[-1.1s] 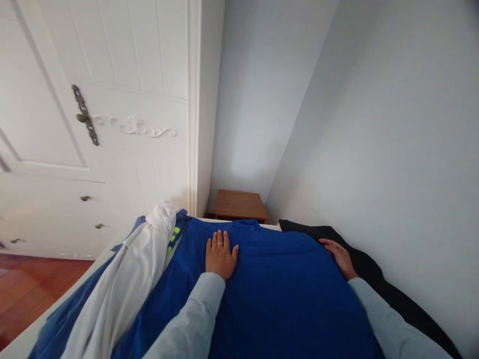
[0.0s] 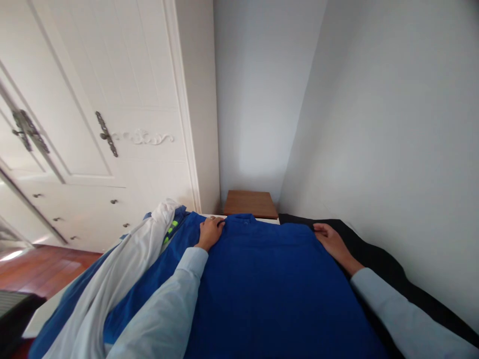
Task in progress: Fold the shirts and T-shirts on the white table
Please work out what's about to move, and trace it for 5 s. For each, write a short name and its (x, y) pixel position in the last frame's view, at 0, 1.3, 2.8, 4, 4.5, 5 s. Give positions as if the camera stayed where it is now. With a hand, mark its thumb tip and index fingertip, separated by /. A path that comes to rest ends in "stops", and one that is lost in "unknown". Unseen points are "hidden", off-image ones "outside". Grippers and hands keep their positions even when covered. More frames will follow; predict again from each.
royal blue shirt: (258, 284) (251, 272) (231, 274) (232, 285) (228, 286) (242, 283)
left hand: (222, 221)/(223, 220) (221, 216)/(222, 216) (193, 250)/(184, 239) (106, 337)/(113, 334) outside/(109, 339) (146, 319)/(152, 314)
right hand: (314, 231)/(312, 227) (282, 224)/(281, 226) (252, 249)/(257, 233) (306, 354)/(290, 319) (328, 340)/(319, 311) (329, 261)/(322, 266)

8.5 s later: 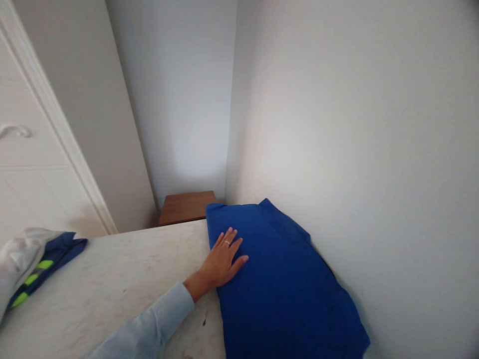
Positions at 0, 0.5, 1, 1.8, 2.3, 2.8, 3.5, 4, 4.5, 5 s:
royal blue shirt: (284, 284) (259, 335) stops
white T-shirt with CHINA print: (15, 264) (15, 264) (15, 264) outside outside outside (108, 341) (135, 352) outside outside
left hand: (247, 257)/(244, 240) (266, 335)/(256, 282) outside outside (154, 290)/(159, 281) (72, 330)/(64, 300) (205, 217)/(197, 199) (135, 280)/(129, 256) (110, 292)/(99, 290) (33, 299)/(32, 312)

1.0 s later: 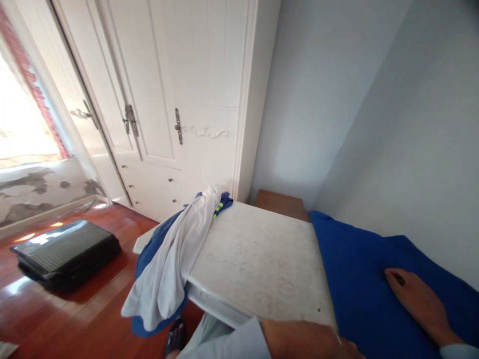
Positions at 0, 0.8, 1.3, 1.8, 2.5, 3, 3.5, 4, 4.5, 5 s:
white T-shirt with CHINA print: (178, 249) (181, 240) (225, 253) (234, 267) (264, 261) (265, 280) (261, 283) (266, 293) (273, 292) (273, 284)
left hand: outside (220, 205)/(221, 207) (283, 250)/(284, 247) (235, 242)/(231, 225) (333, 218)/(322, 199) (263, 236)/(256, 219) (254, 235)/(246, 230) (233, 217)/(229, 222) (204, 211)/(205, 210) (252, 234)/(249, 222)

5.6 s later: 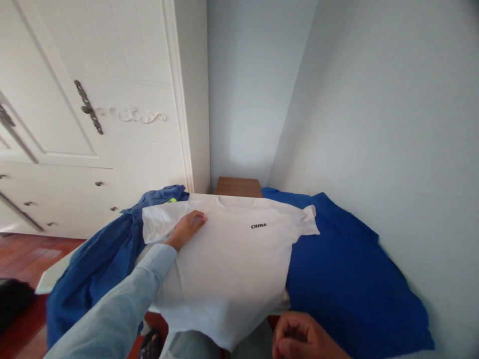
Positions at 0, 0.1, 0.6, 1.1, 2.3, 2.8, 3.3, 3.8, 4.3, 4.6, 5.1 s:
white T-shirt with CHINA print: (228, 261) (228, 261) (228, 261) (228, 266) hidden hidden (239, 262) stops
left hand: (206, 218)/(204, 218) (203, 216)/(200, 220) (198, 213)/(197, 216) (195, 214)/(196, 217) (187, 211)/(189, 214) (178, 210)/(180, 211) (184, 217)/(180, 222) (186, 216)/(183, 222) (203, 216)/(202, 221) (234, 215)/(232, 216) (243, 228)/(239, 224)
right hand: (276, 343)/(275, 349) (267, 342)/(264, 346) (274, 319)/(264, 327) (279, 323)/(277, 327) unknown

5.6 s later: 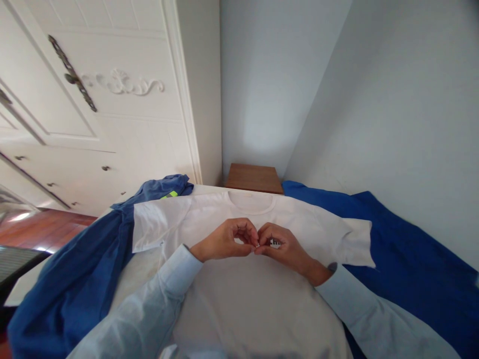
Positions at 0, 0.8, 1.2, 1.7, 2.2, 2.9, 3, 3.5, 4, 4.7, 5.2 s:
left hand: (257, 251)/(255, 242) (259, 249)/(252, 244) (258, 249)/(251, 245) (259, 253)/(252, 246) (257, 249)/(249, 243) (256, 253)/(255, 250) (257, 254)/(255, 251) (260, 257)/(260, 263) (259, 255)/(263, 261) (260, 252)/(257, 255) (256, 250)/(259, 255)
right hand: (254, 252)/(261, 249) (252, 249)/(260, 248) (253, 251)/(261, 249) (253, 254)/(260, 251) (254, 253)/(262, 247) (257, 259)/(260, 250) (257, 260)/(261, 249) (261, 265)/(260, 247) (261, 260)/(260, 244) (262, 259)/(261, 245) (261, 256)/(260, 241)

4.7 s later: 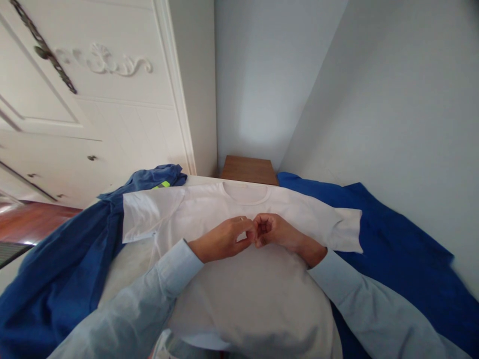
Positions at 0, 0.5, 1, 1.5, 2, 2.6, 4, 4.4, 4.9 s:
left hand: (254, 240)/(251, 244) (250, 239)/(253, 243) (252, 231)/(252, 234) (254, 230)/(256, 227) (250, 229)/(250, 231) (241, 218)/(242, 217) (234, 212)/(237, 209) (216, 195)/(220, 190) (207, 185)/(195, 174)
right hand: (256, 247)/(254, 234) (255, 244)/(254, 230) (254, 236)/(255, 228) (255, 236)/(255, 227) (254, 235)/(255, 227) (254, 235)/(255, 228) (316, 184)/(322, 183) (307, 188)/(311, 189) (301, 194)/(305, 194)

